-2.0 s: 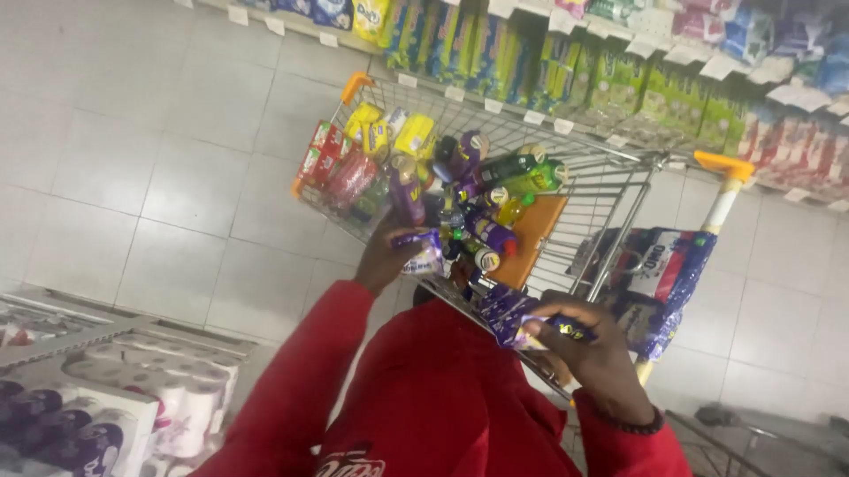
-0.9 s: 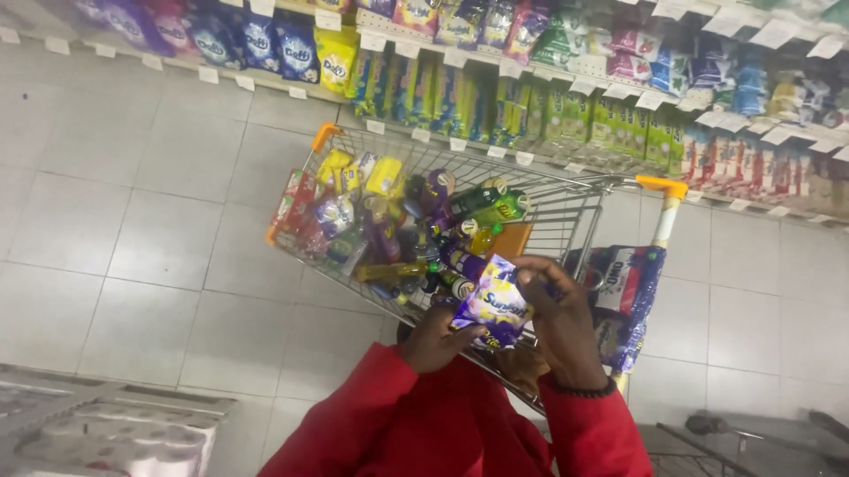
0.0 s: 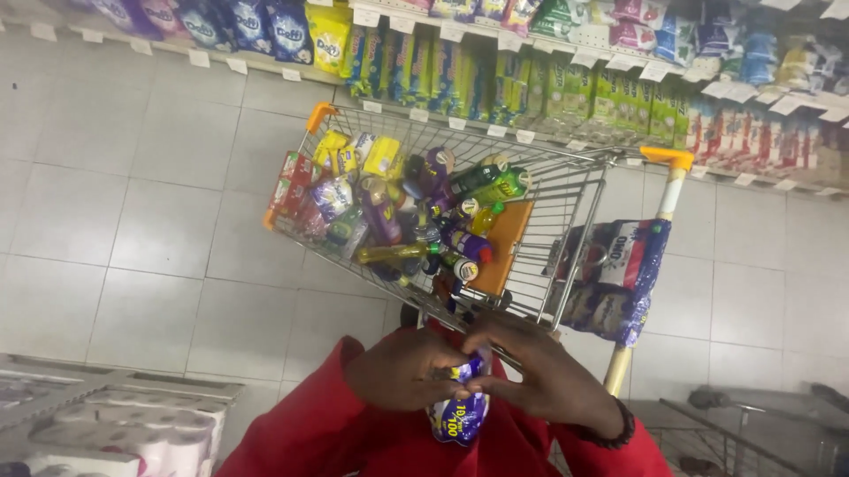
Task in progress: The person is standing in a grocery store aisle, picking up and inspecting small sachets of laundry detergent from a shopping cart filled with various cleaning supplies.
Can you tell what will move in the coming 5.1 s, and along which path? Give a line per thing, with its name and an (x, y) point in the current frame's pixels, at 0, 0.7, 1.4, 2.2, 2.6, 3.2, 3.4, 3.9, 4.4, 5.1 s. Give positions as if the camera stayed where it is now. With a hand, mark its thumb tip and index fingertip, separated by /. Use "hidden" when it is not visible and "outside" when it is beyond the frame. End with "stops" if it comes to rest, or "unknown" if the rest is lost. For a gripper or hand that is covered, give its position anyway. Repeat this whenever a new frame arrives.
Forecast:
strip of purple Sunlight sachets: (459, 400) (460, 424) (464, 438) (445, 436) (440, 427) (424, 404) (399, 374) (397, 357) (381, 307) (469, 410)
purple Sunlight detergent sachet: hidden hidden hidden (499, 440) (494, 426) (501, 407) (502, 358) (363, 209) (311, 167) (311, 167)
left hand: (468, 395)/(460, 392) (464, 402)/(456, 414) (460, 439)/(470, 426) (453, 452)/(452, 442) (450, 441)/(454, 422) (437, 412)/(439, 405) (410, 372)/(415, 370) (414, 360)/(416, 356) (353, 262)/(356, 265) (464, 389)/(450, 373)
right hand: (463, 388)/(464, 358) (471, 436)/(463, 411) (468, 445)/(470, 441) (463, 450)/(464, 452) (474, 465)/(460, 448) (479, 441)/(482, 437) (484, 353)/(479, 363) (399, 200)/(388, 202) (433, 315)/(434, 327) (467, 393)/(470, 402)

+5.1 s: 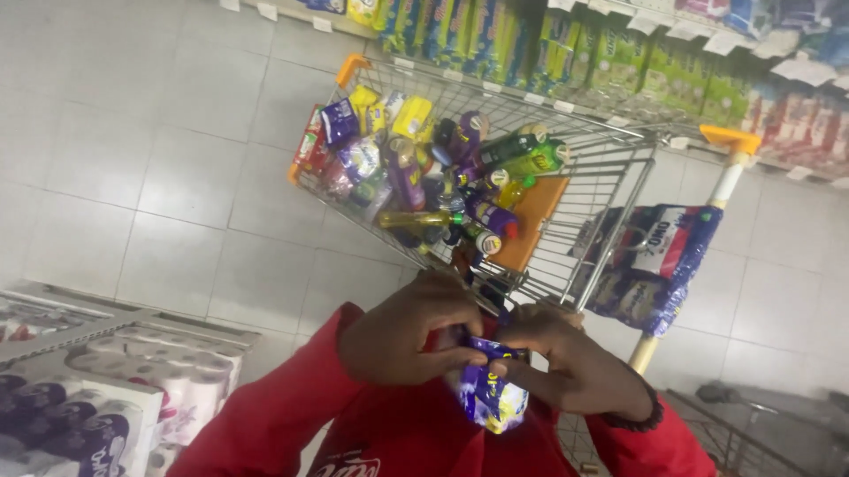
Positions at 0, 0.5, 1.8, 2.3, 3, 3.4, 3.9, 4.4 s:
strip of purple Sunlight sachets: (490, 384) (478, 419) (484, 423) (490, 419) (501, 402) (502, 397) (518, 355) (528, 316)
purple Sunlight detergent sachet: hidden hidden (448, 417) (438, 401) (439, 385) (440, 378) (352, 215) (352, 114)
left hand: (486, 363)/(472, 344) (487, 395)/(489, 393) (470, 437)/(478, 423) (456, 450)/(460, 418) (457, 420)/(463, 399) (457, 413)/(462, 395) (338, 202)/(343, 198) (458, 235)/(485, 244)
right hand: (490, 367)/(491, 376) (496, 402)/(496, 411) (474, 453)/(475, 433) (477, 459)/(473, 440) (477, 444)/(479, 419) (470, 432)/(471, 420) (510, 346)/(497, 335) (555, 297)/(551, 292)

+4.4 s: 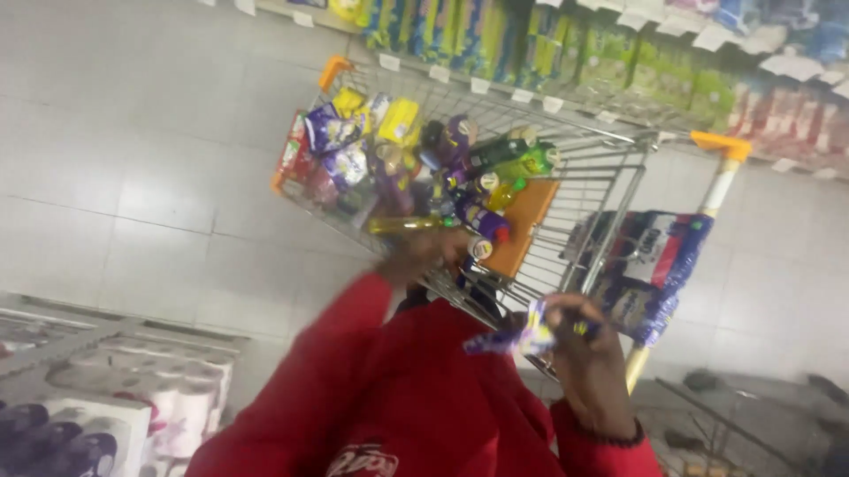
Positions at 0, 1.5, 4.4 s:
strip of purple Sunlight sachets: (524, 334) (495, 395) (512, 381)
left hand: (452, 245)/(480, 253) (500, 369)/(482, 379) (425, 316)/(417, 330)
right hand: (551, 316)/(547, 309) (486, 378)/(489, 388) (503, 378)/(491, 364)

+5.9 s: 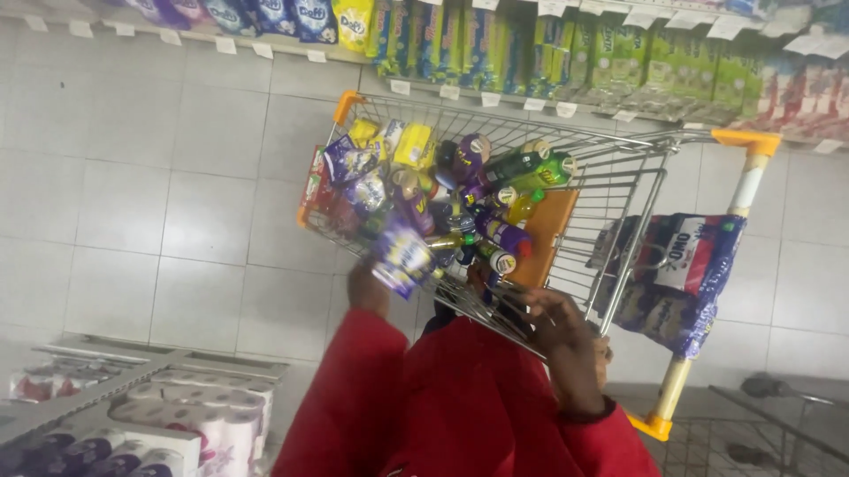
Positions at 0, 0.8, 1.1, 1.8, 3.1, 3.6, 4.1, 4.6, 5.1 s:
strip of purple Sunlight sachets: (402, 257) (343, 156) stops
long strip of purple Sunlight sachets: (666, 319) (666, 319) (651, 317) (684, 352) (611, 393) (528, 418) (493, 394) (490, 391) (496, 396)
left hand: (389, 249)/(401, 261) (430, 265)/(433, 267) (545, 334)/(554, 329) (724, 357)/(738, 327) (547, 365)/(551, 340) (561, 418)/(549, 423) (511, 387)/(502, 396) (509, 382)/(498, 394) (505, 387)/(519, 398)
right hand: (536, 314)/(531, 305) (700, 371)/(702, 363) (699, 340)/(709, 321) (676, 361)/(687, 348) (695, 405)/(661, 391) (572, 419)/(565, 423) (532, 388)/(520, 386) (513, 388)/(508, 392) (523, 394)/(522, 402)

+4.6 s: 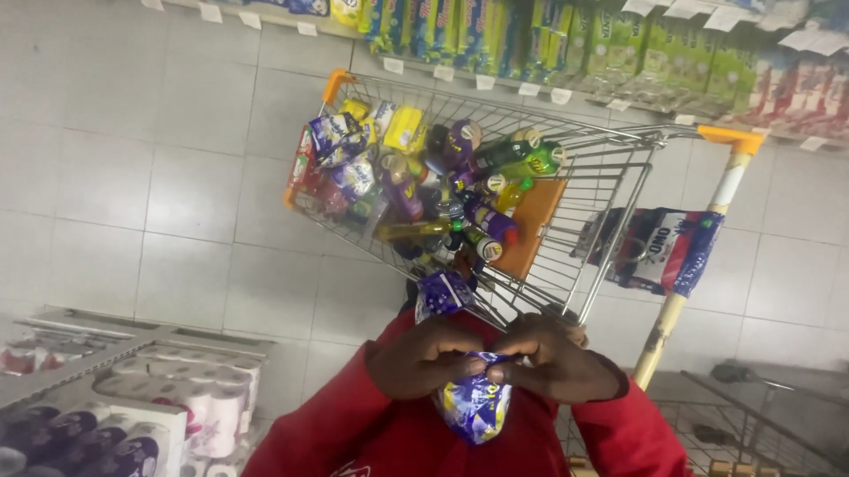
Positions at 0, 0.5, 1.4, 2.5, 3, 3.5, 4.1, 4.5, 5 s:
long strip of purple Sunlight sachets: (464, 378) (470, 382) (458, 381) (469, 378) (455, 358) (422, 306) (390, 252) (390, 259) (455, 325)
purple Sunlight detergent sachet: hidden hidden hidden (521, 386) (540, 377) (428, 214) (363, 125) stops
left hand: (482, 370)/(472, 380) (477, 375)/(491, 385) (469, 411)/(469, 389) (486, 396)/(488, 382) (484, 389)/(480, 383) (456, 318)/(452, 309) (390, 209)/(384, 210) (352, 202)/(352, 202) (456, 289)/(469, 289)
right hand: (485, 375)/(481, 380) (494, 383)/(494, 389) (482, 419)/(474, 390) (508, 414)/(510, 394) (525, 388)/(524, 379) (460, 224)/(453, 197) (437, 253)/(429, 263) (425, 284)/(423, 284) (475, 307)/(450, 316)

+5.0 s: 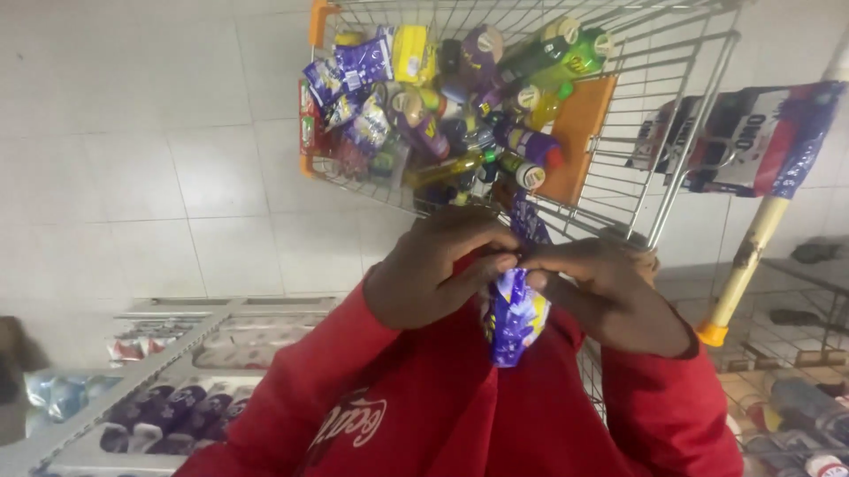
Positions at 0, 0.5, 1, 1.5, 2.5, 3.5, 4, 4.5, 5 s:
long strip of purple Sunlight sachets: (515, 298) (525, 316) (531, 330) (521, 324) (517, 346) (517, 340) (517, 339) (521, 340) (525, 341)
left hand: (510, 262)/(524, 257) (533, 297)/(527, 301) (532, 312)/(536, 321) (521, 310)/(531, 320) (519, 371)/(521, 364) (512, 381)/(514, 362) (511, 381)/(513, 362) (511, 390)/(508, 372) (501, 376)/(508, 373)
right hand: (535, 276)/(506, 289) (554, 290)/(532, 303) (537, 319)/(531, 326) (544, 313)/(534, 326) (523, 394)/(513, 371) (518, 386)/(518, 360) (517, 383)/(520, 359) (530, 391)/(522, 371) (516, 400)/(506, 372)

